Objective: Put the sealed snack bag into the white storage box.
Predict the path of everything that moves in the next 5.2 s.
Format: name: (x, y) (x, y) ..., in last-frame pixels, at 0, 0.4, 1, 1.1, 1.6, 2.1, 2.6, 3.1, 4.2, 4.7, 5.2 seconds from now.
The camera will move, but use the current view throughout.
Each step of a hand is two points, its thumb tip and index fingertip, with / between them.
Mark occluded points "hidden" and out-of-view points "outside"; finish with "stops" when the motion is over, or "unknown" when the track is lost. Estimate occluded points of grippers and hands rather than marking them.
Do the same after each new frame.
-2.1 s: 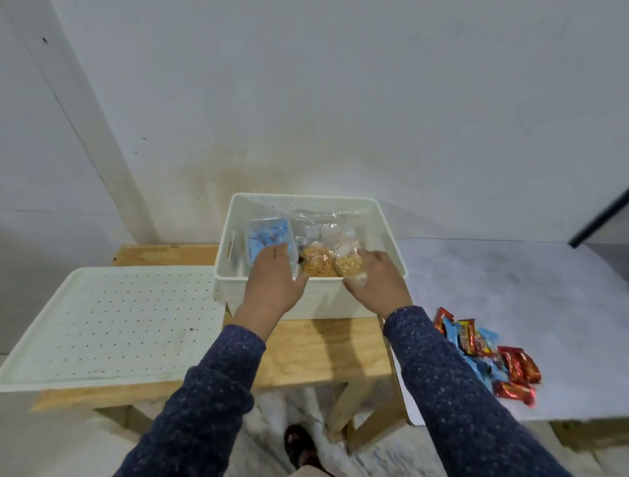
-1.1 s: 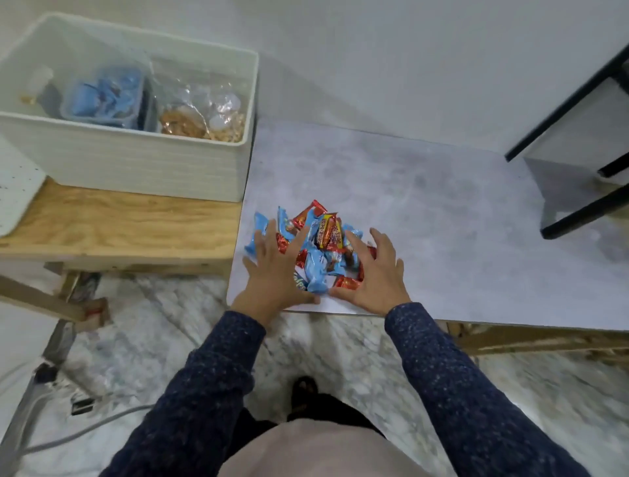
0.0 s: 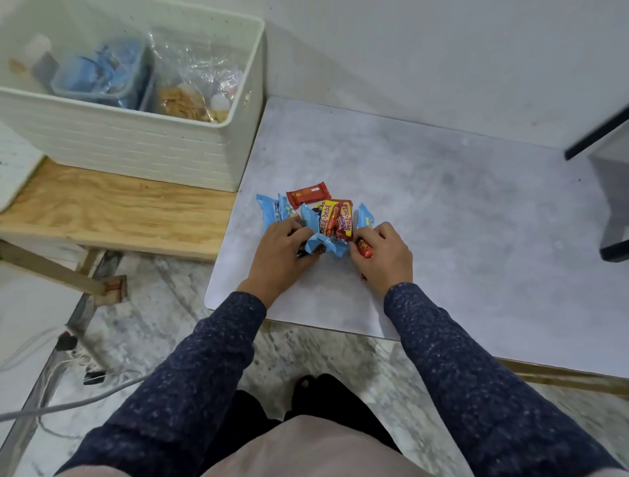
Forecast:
handful of blue and red snack packets: (313, 239) (302, 173) (136, 54) (144, 70) (155, 116) stops
handful of red and blue snack packets: (365, 236) (363, 181) (195, 77) (193, 81) (221, 139) stops
bunch of blue packets with one red packet: (293, 203) (293, 203) (293, 203) (293, 203) (293, 203) (293, 203) (293, 203) (302, 196) (312, 191) (305, 196) (298, 123)
bunch of red-yellow and blue snack packets: (336, 219) (336, 219) (336, 219) (336, 219) (336, 219) (336, 219) (336, 219) (329, 216) (343, 215) (344, 213) (339, 142)
left hand: (315, 251)/(307, 242) (298, 187)/(287, 177) (137, 64)/(131, 66) (142, 80)/(135, 72) (173, 73)/(159, 28) (253, 124)/(231, 81) (315, 244)/(287, 194) (313, 217)/(313, 186) (315, 194)/(305, 182) (310, 200)/(298, 191) (302, 129)/(293, 123)
right hand: (352, 244)/(355, 238) (346, 188)/(352, 181) (150, 66)/(165, 60) (146, 70)/(160, 61) (173, 73)/(196, 24) (286, 174)/(327, 117) (322, 267)/(345, 207) (318, 237)/(317, 201) (334, 220)/(338, 215) (339, 219)/(342, 211) (334, 155)/(342, 139)

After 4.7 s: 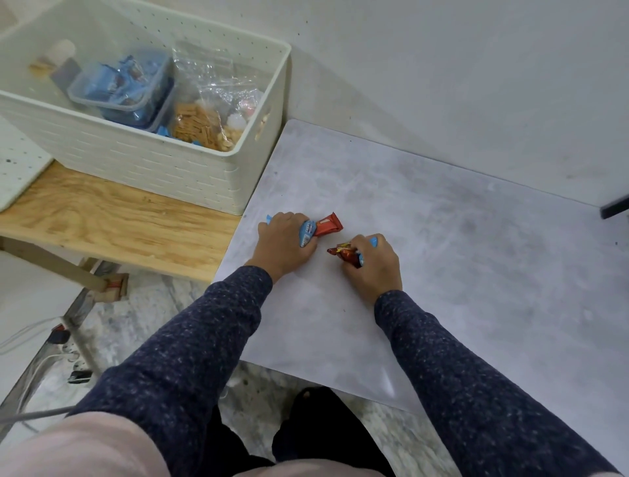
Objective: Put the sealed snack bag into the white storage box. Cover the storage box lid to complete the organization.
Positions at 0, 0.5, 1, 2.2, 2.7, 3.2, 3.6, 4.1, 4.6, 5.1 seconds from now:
bunch of blue packets with one red packet: (313, 228) (312, 158) (195, 56) hidden hidden hidden hidden hidden hidden hidden
bunch of red-yellow and blue snack packets: (351, 254) (352, 182) (208, 69) hidden hidden hidden hidden hidden hidden hidden
white perforated box lid: (16, 165) (16, 165) (16, 165) (16, 165) (16, 165) (16, 165) (22, 151) (13, 167) outside outside
left hand: (316, 234)/(305, 222) (314, 166)/(305, 157) (182, 59)/(176, 57) outside outside outside outside outside outside outside
right hand: (346, 259)/(350, 250) (346, 197)/(356, 179) (205, 89)/(220, 73) outside outside outside outside outside outside outside

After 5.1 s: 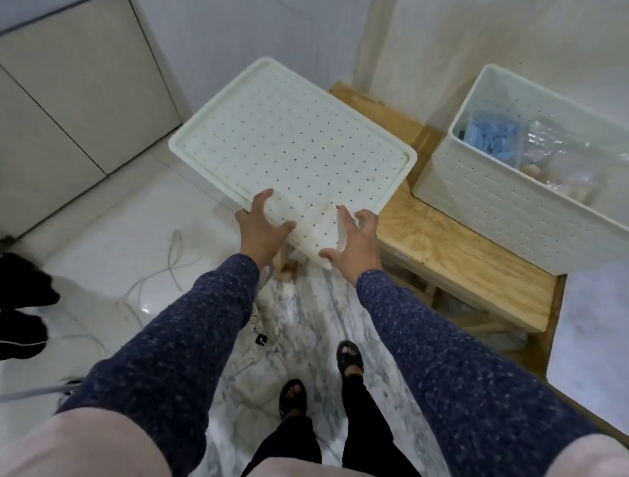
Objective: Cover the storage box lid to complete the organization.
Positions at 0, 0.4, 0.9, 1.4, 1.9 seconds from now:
white perforated box lid: (293, 155) (374, 73) (615, 100) outside (620, 154)
left hand: (293, 218)/(272, 189) (370, 163)/(339, 126) (585, 192)/(538, 149) outside/(593, 177) (626, 213)/(571, 175)
right hand: (322, 249)/(344, 207) (399, 200)/(433, 148) (610, 216)/outside outside outside

